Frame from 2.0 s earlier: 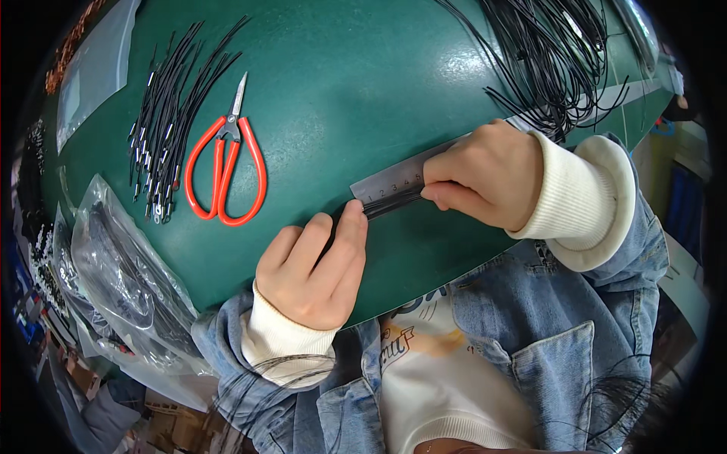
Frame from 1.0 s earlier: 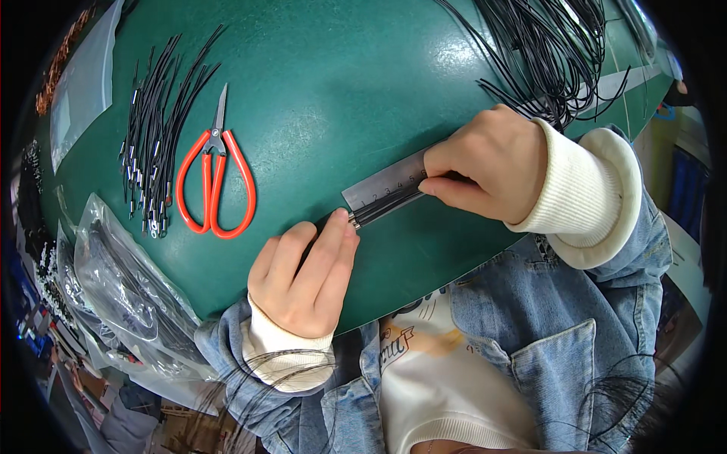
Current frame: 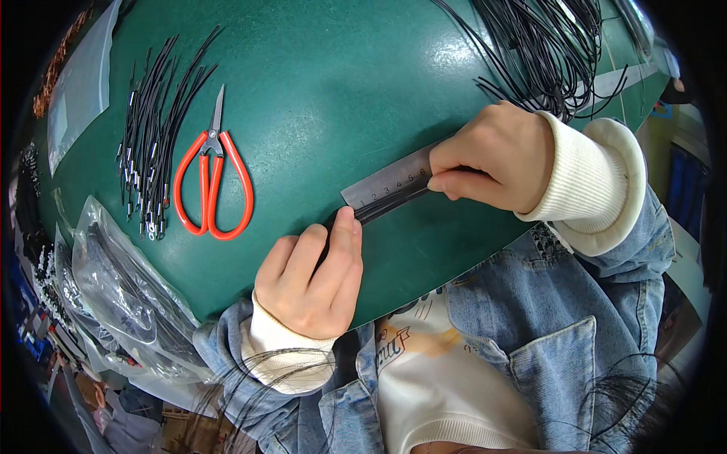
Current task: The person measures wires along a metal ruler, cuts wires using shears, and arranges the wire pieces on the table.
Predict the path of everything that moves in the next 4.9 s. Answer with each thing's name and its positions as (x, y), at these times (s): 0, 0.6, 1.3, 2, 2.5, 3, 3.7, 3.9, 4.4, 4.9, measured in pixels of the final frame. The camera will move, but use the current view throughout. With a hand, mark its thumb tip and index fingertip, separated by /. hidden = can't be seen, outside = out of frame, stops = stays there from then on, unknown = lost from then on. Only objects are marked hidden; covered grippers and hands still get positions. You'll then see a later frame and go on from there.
bunch of long black wires: (395, 199) (415, 192) (425, 188) (423, 190) (423, 190) (419, 191) (420, 188) (422, 188) (426, 185) (421, 188)
left hand: (338, 246)/(344, 225) (342, 233)/(342, 230) (340, 237)/(341, 228) (339, 235)/(338, 231) (340, 234)/(339, 230) (338, 237)/(337, 231) (343, 230)/(341, 230) (341, 233)/(340, 228) (339, 236)/(347, 222) (333, 242)/(340, 226)
right hand: (440, 187)/(451, 184) (470, 169)/(488, 176) (484, 160)/(501, 166) (486, 167)/(489, 160) (482, 159)/(498, 162) (477, 157)/(494, 162) (481, 150)/(494, 160) (481, 152)/(499, 158) (490, 161)/(500, 170) (488, 167)/(493, 174)

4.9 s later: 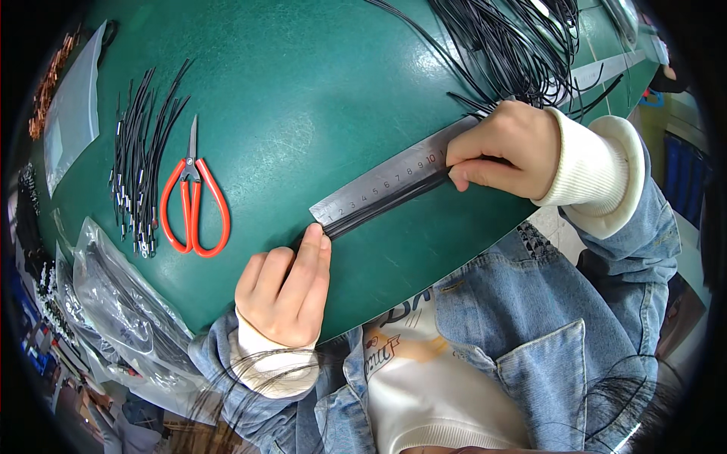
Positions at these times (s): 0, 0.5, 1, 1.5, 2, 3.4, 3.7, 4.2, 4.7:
red-handled shears: (191, 190) (191, 190) (191, 190) (191, 190) (191, 190) (371, 328) (417, 268) (445, 236) (446, 234)
bunch of long black wires: (392, 200) (394, 199) (392, 199) (391, 200) (392, 196) (363, 175) (368, 187) stops
left hand: (312, 255)/(316, 240) (316, 251)/(321, 241) (312, 250)/(317, 242) (318, 263)/(321, 239) (227, 237)/(204, 224) (369, 321)/(378, 289) (406, 282)/(411, 241) (438, 252)/(426, 215) (442, 250)/(427, 219)
right hand: (457, 174)/(466, 180) (461, 173)/(469, 181) (457, 174)/(466, 184) (464, 174)/(472, 183) (458, 172)/(464, 183) (441, 168)/(440, 182) (459, 189)/(451, 194) (464, 182)/(457, 190) (467, 175)/(459, 189)

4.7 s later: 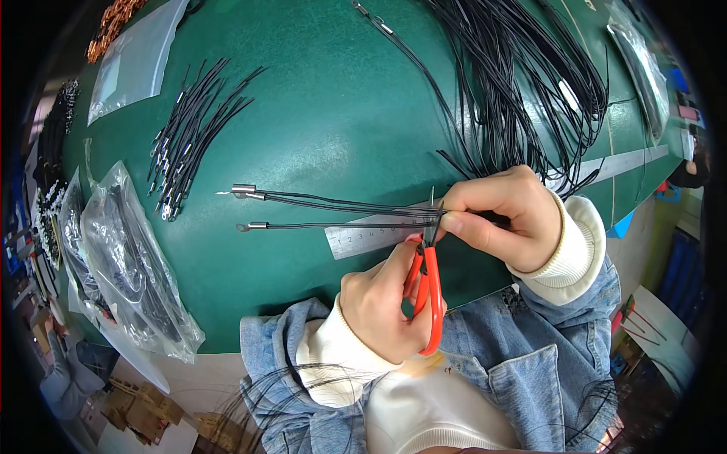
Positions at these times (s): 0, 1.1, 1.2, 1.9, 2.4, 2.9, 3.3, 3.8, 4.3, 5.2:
red-handled shears: (428, 270) (425, 267) (425, 266) (413, 266) (393, 268) (200, 239) stops
bunch of long black wires: (375, 212) (375, 210) (375, 211) (377, 195) (461, 207) (549, 148) hidden hidden hidden hidden
short black wire with ring terminal: hidden (312, 248) (312, 248) (312, 248) (312, 248) (312, 248) (368, 269) (357, 254) (368, 243) (387, 235)
left hand: (422, 285)/(416, 255) (423, 276)/(409, 239) (417, 268)/(413, 254) (430, 267)/(421, 259) (414, 282)/(412, 264) (280, 261)/(274, 230) (323, 273)/(326, 269) (320, 268)/(318, 257) (324, 264)/(329, 250) (321, 266)/(324, 253)
right hand: (453, 222)/(446, 233) (451, 224)/(447, 232) (451, 223)/(446, 231) (438, 212)/(432, 223) (441, 217)/(442, 223) (534, 165)/(532, 152) (462, 274)/(453, 229) (415, 247)/(415, 240) (405, 241)/(403, 235) (388, 326)/(362, 292)

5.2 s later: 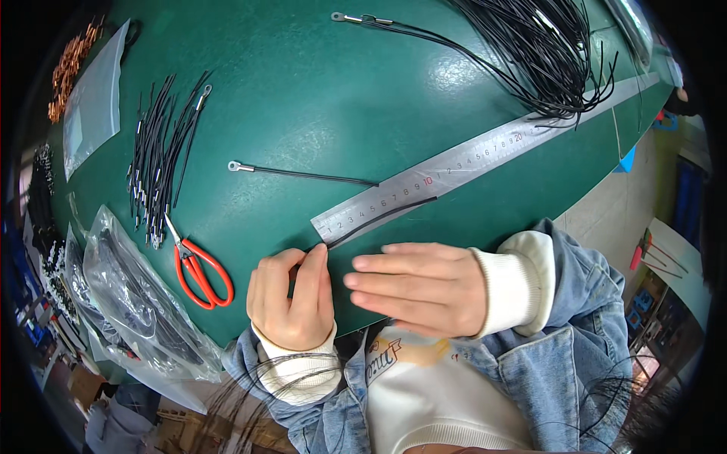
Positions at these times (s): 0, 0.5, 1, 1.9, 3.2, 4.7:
right hand: (401, 311)/(365, 283) (400, 293)/(360, 240) (408, 279)/(372, 230) (411, 278)/(375, 228) unknown

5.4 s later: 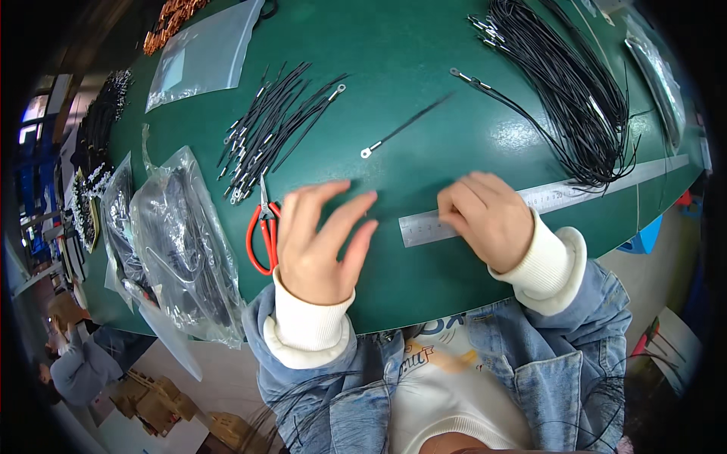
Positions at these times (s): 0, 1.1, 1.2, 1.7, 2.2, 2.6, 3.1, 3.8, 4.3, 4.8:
short black wire with ring terminal: (407, 124) (407, 124) (407, 124) (407, 124) (407, 124) (413, 65) (418, 4) (397, 11) stops
short black wire with ring terminal: (445, 218) (444, 237) (440, 237) (440, 236) (416, 136) (405, 155) (409, 11) (407, 26) stops
short black wire with ring terminal: (308, 126) (308, 126) (308, 126) (308, 126) (308, 126) (308, 126) (308, 126) (409, 201) (434, 236) (436, 236)
left hand: (359, 226)/(365, 192) (386, 253)/(393, 244) (383, 253)/(392, 246) (387, 254)/(390, 245) (377, 156)/(371, 128) (383, 166)/(384, 159) (294, 161)/(283, 149) (377, 249)/(363, 227) (408, 282)/(395, 243) (415, 286)/(394, 244)
right hand: (448, 211)/(456, 208) (448, 313)/(429, 270) (441, 313)/(422, 258) (445, 304)/(431, 249) (505, 245)/(495, 212) (443, 177)/(412, 128) (424, 18)/(415, 7) (439, 206)/(412, 197) (450, 239)/(438, 228) (470, 273)/(452, 250)

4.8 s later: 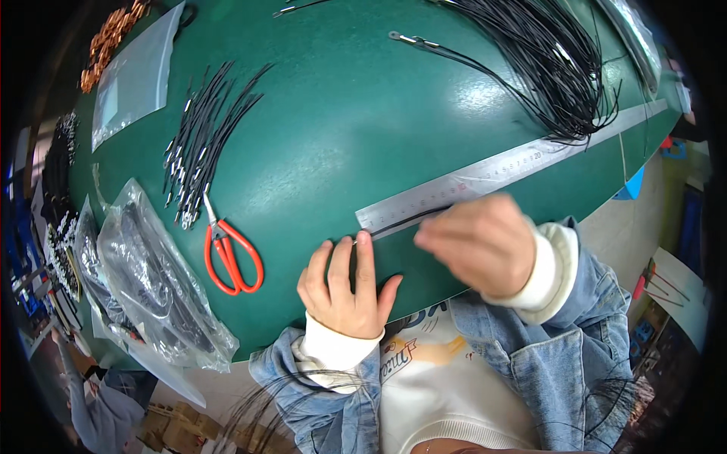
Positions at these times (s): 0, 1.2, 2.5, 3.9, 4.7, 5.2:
short black wire with ring terminal: (409, 219) outside stops
short black wire with ring terminal: hidden hidden (411, 220) (414, 216) (308, 203) (306, 206)
short black wire with ring terminal: hidden hidden hidden hidden (226, 150) (341, 163)
left hand: (394, 275)/(364, 235) (323, 237)/(304, 217) (386, 273)/(364, 234) (354, 247)/(359, 229) (285, 241)/(274, 230) (285, 261)/(275, 250)
right hand: (452, 255)/(426, 235) outside (450, 217)/(446, 207) (434, 291)/(428, 219) (244, 134)/(237, 127) (367, 175)/(364, 163)

